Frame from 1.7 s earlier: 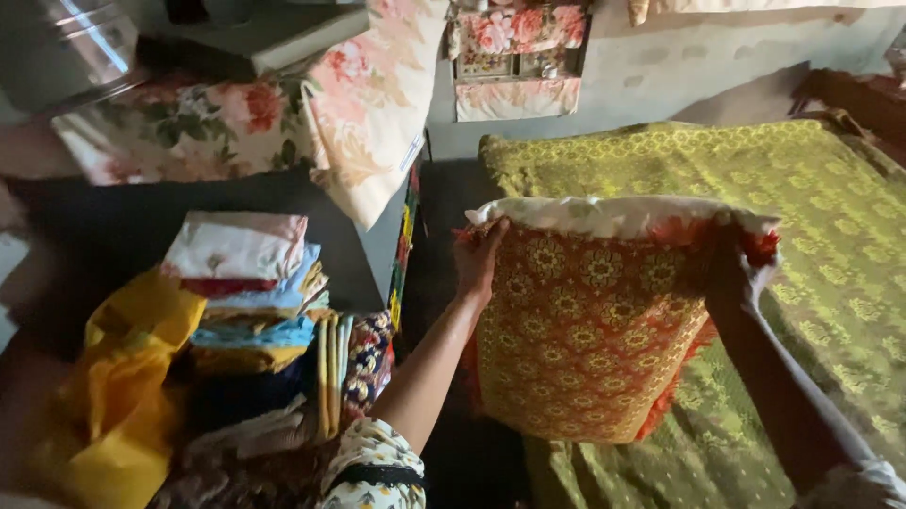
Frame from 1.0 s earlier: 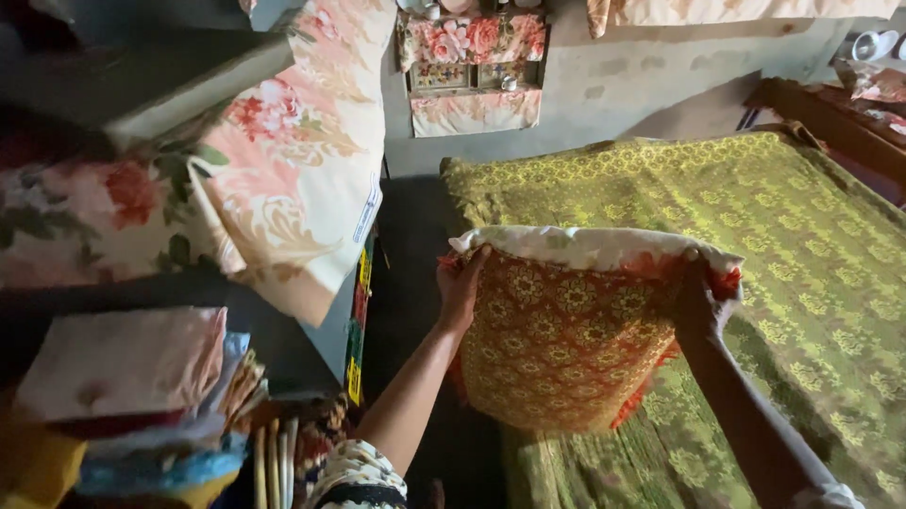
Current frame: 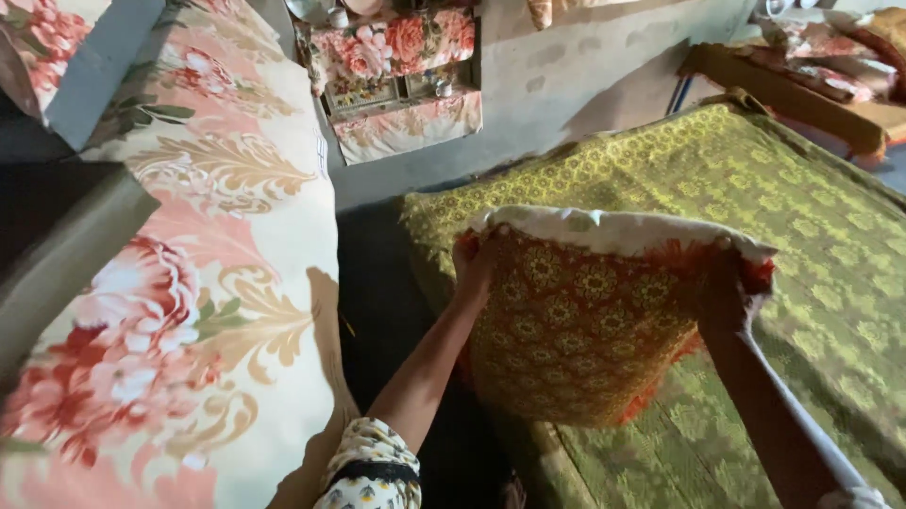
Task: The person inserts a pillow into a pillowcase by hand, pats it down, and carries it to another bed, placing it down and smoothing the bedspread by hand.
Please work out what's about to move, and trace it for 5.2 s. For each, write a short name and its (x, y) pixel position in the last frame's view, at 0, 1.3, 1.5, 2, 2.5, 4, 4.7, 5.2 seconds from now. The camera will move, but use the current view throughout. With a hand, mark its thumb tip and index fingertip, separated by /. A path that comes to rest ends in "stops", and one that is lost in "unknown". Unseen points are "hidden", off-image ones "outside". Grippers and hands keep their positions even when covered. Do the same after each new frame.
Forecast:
red and gold patterned pillow: (595, 317) (584, 252) (578, 250) (564, 283) (568, 301) (545, 347) (536, 322) (536, 322)
left hand: (504, 234)/(500, 229) (519, 146)/(519, 136) (522, 143)/(520, 135) (529, 165)/(528, 160) (550, 191)/(550, 173) (438, 316)/(424, 313) (457, 298)/(458, 278) (468, 288)/(464, 266)
right hand: (749, 283)/(762, 279) (709, 240)/(726, 242) (711, 244)/(729, 249) (666, 223)/(687, 232) (664, 261)/(684, 275) (507, 361)/(545, 400) (447, 327)/(465, 309) (483, 282)/(497, 267)

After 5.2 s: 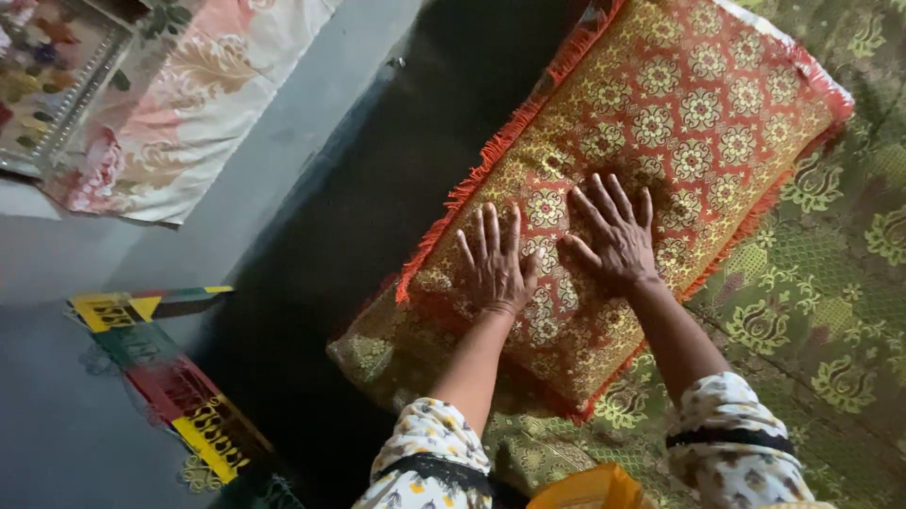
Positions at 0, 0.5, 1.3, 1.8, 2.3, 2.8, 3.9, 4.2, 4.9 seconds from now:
left hand: (538, 246)/(511, 206) (541, 210)/(517, 171) (552, 216)/(528, 173) (552, 218)/(529, 175) (552, 217)/(530, 174) (554, 217)/(531, 173) (571, 180)/(550, 135) (573, 163)/(555, 121) (567, 185)/(542, 148)
right hand: (567, 236)/(576, 186) (563, 217)/(568, 172) (624, 115)/(642, 61) (663, 70)/(694, 20) (662, 95)/(696, 44) (669, 135)/(711, 90) (641, 130)/(687, 93) (617, 153)/(659, 116) (614, 170)/(644, 135)

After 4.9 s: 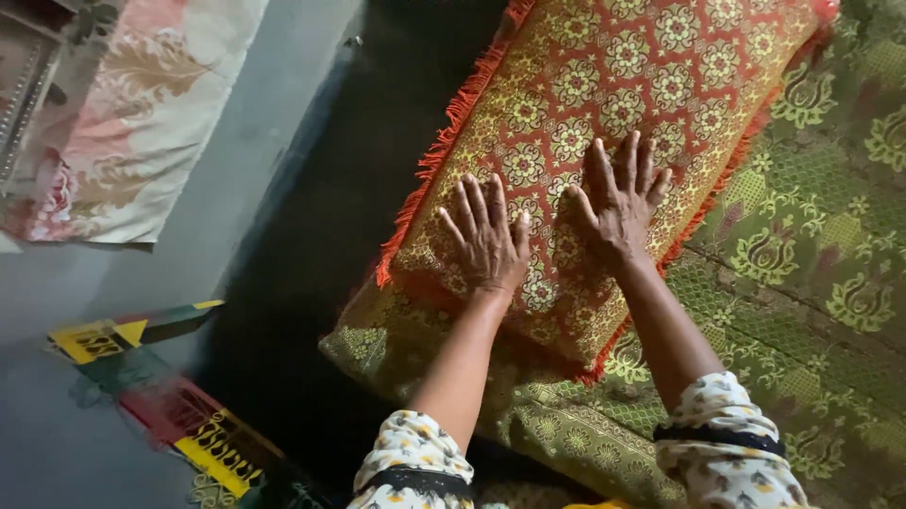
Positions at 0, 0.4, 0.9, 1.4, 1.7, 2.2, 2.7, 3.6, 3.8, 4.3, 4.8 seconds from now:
left hand: (521, 211)/(488, 174) (515, 218)/(486, 182) (506, 239)/(471, 203) (541, 205)/(526, 161) (558, 176)/(536, 130) (544, 196)/(535, 143) (538, 223)/(525, 170) (526, 229)/(519, 178) (525, 231)/(517, 179) (521, 226)/(515, 176) (563, 181)/(558, 133)
right hand: (570, 188)/(598, 142) (558, 222)/(579, 176) (517, 293)/(519, 245) (556, 244)/(562, 194) (587, 190)/(597, 140) (595, 145)/(608, 92) (602, 104)/(629, 53) (579, 144)/(609, 84) (602, 116)/(640, 63) (602, 116)/(640, 66) (600, 117)/(633, 65)

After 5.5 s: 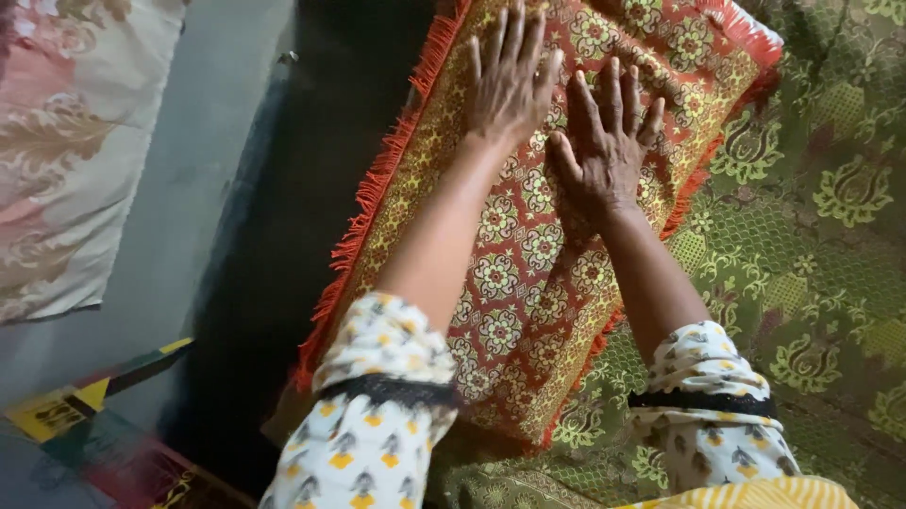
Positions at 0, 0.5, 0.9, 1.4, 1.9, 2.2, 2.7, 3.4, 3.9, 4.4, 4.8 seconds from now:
red and gold patterned pillow: (531, 209) (531, 209) (531, 209) (531, 209) (531, 209) (531, 209) (531, 209) (531, 209) (531, 209) (531, 221) (542, 231)
left hand: (550, 64)/(528, 13) (500, 184)/(462, 139) (500, 187)/(465, 142) (505, 191)/(466, 145) (507, 187)/(470, 141) (508, 188)/(468, 141) (500, 283)/(468, 243) (507, 331)/(481, 293) (480, 370)/(443, 340) (417, 266)/(366, 245) (400, 232)/(386, 248)
right hand: (552, 127)/(580, 70) (552, 118)/(580, 57) (548, 120)/(569, 51) (509, 112)/(521, 46) (532, 163)/(546, 98) (568, 140)/(601, 88) (520, 299)/(522, 249) (519, 340)/(518, 295) (531, 376)/(545, 341) (589, 298)/(645, 258) (618, 297)/(678, 250)

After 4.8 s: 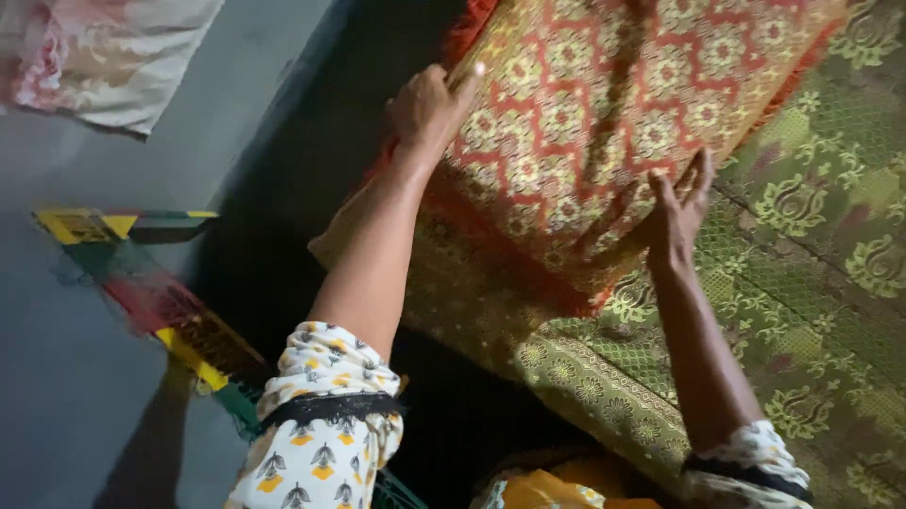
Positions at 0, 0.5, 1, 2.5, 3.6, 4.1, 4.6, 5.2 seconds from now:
red and gold patterned pillow: (602, 92) (532, 114) (517, 150) stops
left hand: (473, 67)/(448, 97) (355, 136)/(342, 144) (448, 172)/(425, 130) (488, 187)/(460, 141) (485, 191)/(458, 146) (490, 183)/(459, 140) (474, 211)/(450, 173) (466, 210)/(443, 174)
right hand: (653, 172)/(714, 147) (541, 244)/(595, 196) (454, 255)/(461, 199) (558, 69)/(589, 9) (626, 61)/(673, 14) (544, 129)/(585, 83) (485, 237)/(487, 191) (500, 250)/(500, 207)

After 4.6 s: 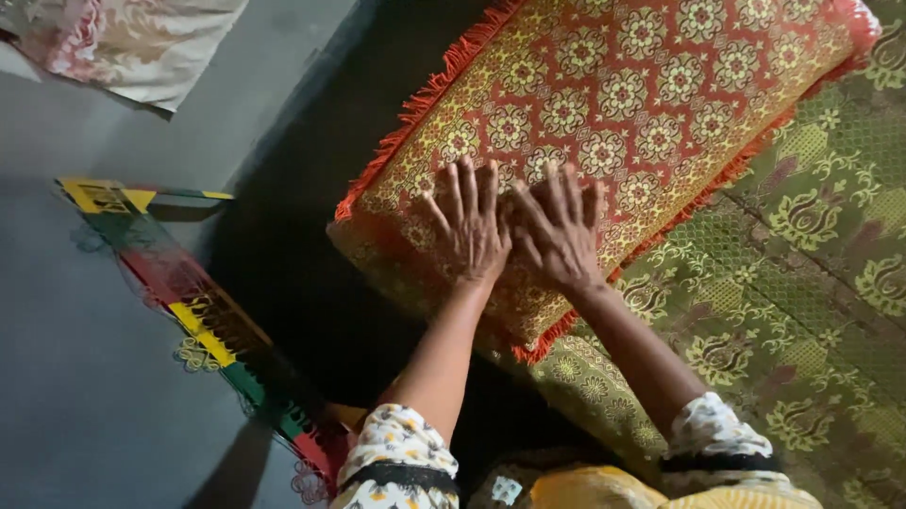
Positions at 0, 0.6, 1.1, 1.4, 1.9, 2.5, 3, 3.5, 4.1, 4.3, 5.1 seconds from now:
left hand: (513, 200)/(492, 159) (505, 198)/(485, 159) (502, 203)/(480, 162) (500, 206)/(478, 166) (508, 253)/(470, 215) (543, 301)/(509, 267) (544, 304)/(509, 270) (551, 324)/(511, 293) (615, 402)/(575, 362) (628, 428)/(587, 384) (707, 485)/(655, 436)
right hand: (520, 227)/(527, 180) (534, 242)/(537, 198) (544, 233)/(550, 188) (559, 226)/(582, 179) (560, 249)/(569, 208) (561, 289)/(567, 244) (566, 301)/(567, 256) (586, 309)/(581, 262) (656, 388)/(658, 341) (671, 413)/(675, 363) (743, 463)/(755, 417)

